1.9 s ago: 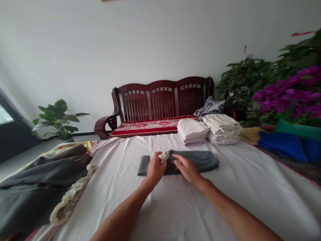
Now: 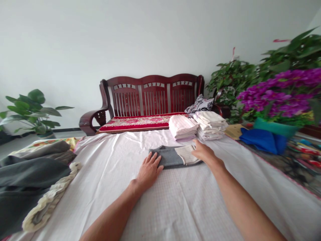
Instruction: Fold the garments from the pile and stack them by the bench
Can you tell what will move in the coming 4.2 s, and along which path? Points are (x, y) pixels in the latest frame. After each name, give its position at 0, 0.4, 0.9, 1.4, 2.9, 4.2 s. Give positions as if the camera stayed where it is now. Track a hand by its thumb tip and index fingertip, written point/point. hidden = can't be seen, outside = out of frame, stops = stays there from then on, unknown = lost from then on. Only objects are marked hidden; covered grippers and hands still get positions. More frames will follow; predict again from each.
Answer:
gray garment with ribbed white cuffs: (176, 157) (177, 156) (177, 157) (174, 155) (152, 159) (150, 159)
left hand: (162, 166)/(161, 157) (160, 167)/(162, 160) (150, 154)/(148, 149) (150, 150)/(150, 154) (132, 169)/(135, 169) (145, 164)/(146, 155)

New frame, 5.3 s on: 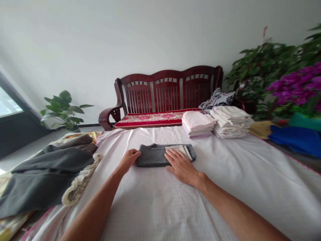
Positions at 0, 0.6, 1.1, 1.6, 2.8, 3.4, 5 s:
gray garment with ribbed white cuffs: (165, 155) (176, 152) (176, 153) (180, 151) (178, 153) (182, 145) (198, 115)
left hand: (143, 152)/(140, 156) (168, 142)/(164, 142) (170, 147)/(174, 143) (178, 150)/(179, 142) (172, 151)/(166, 143) (182, 142)/(177, 138) (192, 120)/(187, 114)
right hand: (166, 167)/(164, 155) (171, 156)/(165, 152) (176, 149)/(174, 143) (187, 149)/(185, 138) (186, 151)/(188, 141) (190, 143)/(192, 136) (208, 114)/(208, 109)

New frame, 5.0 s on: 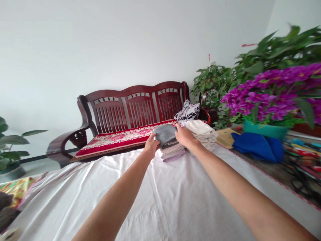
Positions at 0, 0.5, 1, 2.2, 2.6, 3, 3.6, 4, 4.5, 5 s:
left hand: (161, 141)/(157, 133) (164, 137)/(163, 132) (165, 140)/(164, 134) outside outside outside outside outside outside outside
right hand: (177, 131)/(176, 125) (168, 132)/(169, 130) (171, 135)/(170, 132) (128, 206)/(124, 200) (128, 207)/(124, 200) (128, 207)/(124, 199) (127, 208)/(125, 201) (127, 208)/(124, 201) (129, 195)/(131, 185) (120, 208)/(123, 187)

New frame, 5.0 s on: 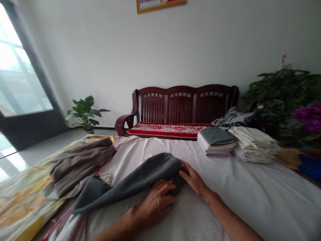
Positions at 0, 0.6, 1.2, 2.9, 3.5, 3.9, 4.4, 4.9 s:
gray pants with cream lace cuffs: (145, 177) (145, 178) (149, 177) (187, 181) (184, 184) (184, 181) stops
left hand: (170, 205)/(176, 204) (168, 199)/(175, 203) (154, 178)/(151, 163) (137, 147)/(137, 146) unknown
right hand: (180, 169)/(178, 160) (178, 175)/(175, 160) (177, 177)/(175, 161) (218, 162)/(215, 156) (215, 166)/(215, 162) (222, 165)/(223, 162) (223, 169)/(229, 171) (220, 172)/(225, 170)

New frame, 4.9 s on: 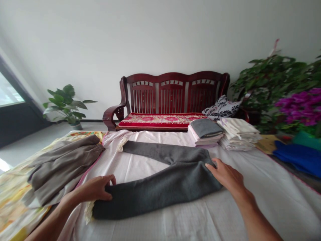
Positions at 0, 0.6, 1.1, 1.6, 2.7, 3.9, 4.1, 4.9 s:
left hand: (108, 196)/(114, 186) (99, 207)/(112, 195) unknown
right hand: (207, 163)/(212, 160) (214, 177)/(209, 162) (204, 150)/(207, 155) (205, 149)/(207, 149) (183, 160)/(184, 151) (188, 153)/(188, 148) (189, 158)/(189, 150) (171, 186)/(167, 171)

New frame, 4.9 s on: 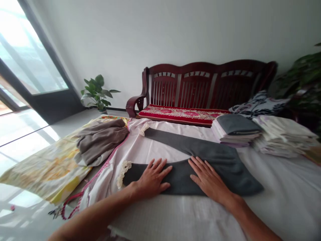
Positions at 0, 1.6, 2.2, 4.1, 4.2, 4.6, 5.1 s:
left hand: (170, 185)/(173, 167) (195, 150)/(192, 158) (196, 156)/(191, 146) unknown
right hand: (191, 175)/(187, 161) (238, 159)/(236, 159) (235, 160)/(236, 153) (193, 153)/(189, 153) (195, 148)/(190, 149) (197, 150)/(196, 144) (216, 153)/(216, 146)

